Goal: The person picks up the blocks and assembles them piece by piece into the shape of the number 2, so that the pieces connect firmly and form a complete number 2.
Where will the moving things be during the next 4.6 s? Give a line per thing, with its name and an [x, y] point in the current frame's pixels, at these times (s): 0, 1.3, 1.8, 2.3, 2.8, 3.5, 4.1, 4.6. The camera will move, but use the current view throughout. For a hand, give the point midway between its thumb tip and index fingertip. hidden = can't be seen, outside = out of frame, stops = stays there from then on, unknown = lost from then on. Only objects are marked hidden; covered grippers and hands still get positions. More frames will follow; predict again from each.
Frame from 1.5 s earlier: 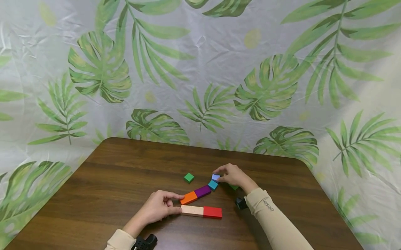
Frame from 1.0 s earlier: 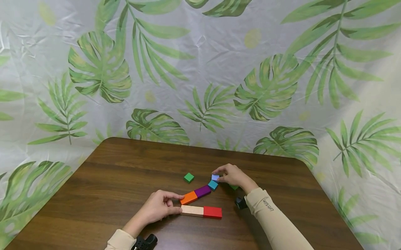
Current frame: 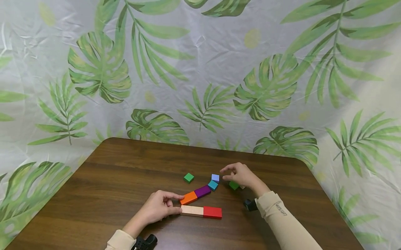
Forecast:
lime green square block: [234, 185] [233, 184] [233, 184] [231, 183] [228, 179] [226, 174] [226, 174] [223, 167]
right hand: [224, 175] [236, 183] [235, 184] [233, 182] [229, 178] [228, 174] [230, 175] [226, 168]

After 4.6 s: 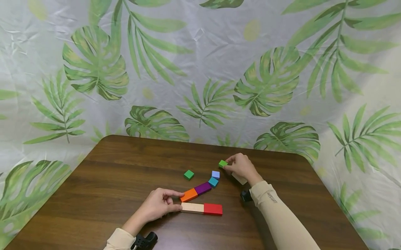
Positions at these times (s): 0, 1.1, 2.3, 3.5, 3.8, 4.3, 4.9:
lime green square block: [223, 164] [217, 167] [216, 167] stops
right hand: [227, 165] [221, 166] [221, 164] [218, 164] [218, 165] [220, 162] [232, 166]

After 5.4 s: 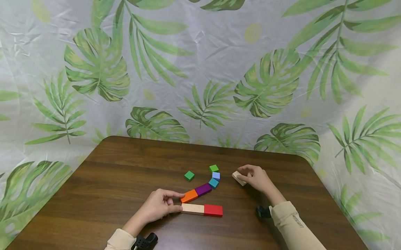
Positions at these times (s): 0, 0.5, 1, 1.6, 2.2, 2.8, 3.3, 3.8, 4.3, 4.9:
plain wooden rectangular block: [239, 178] [240, 178] [240, 178] [240, 178] [240, 178] [241, 178] [241, 178] [238, 171] [226, 162] [210, 160]
right hand: [239, 172] [242, 176] [243, 178] [243, 179] [243, 179] [244, 179] [244, 178] [241, 171] [230, 163] [214, 160]

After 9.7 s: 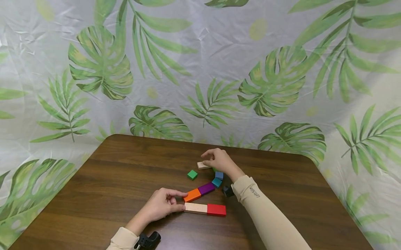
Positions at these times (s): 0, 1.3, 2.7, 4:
right hand: [205, 159] [195, 173] [196, 171] [197, 169]

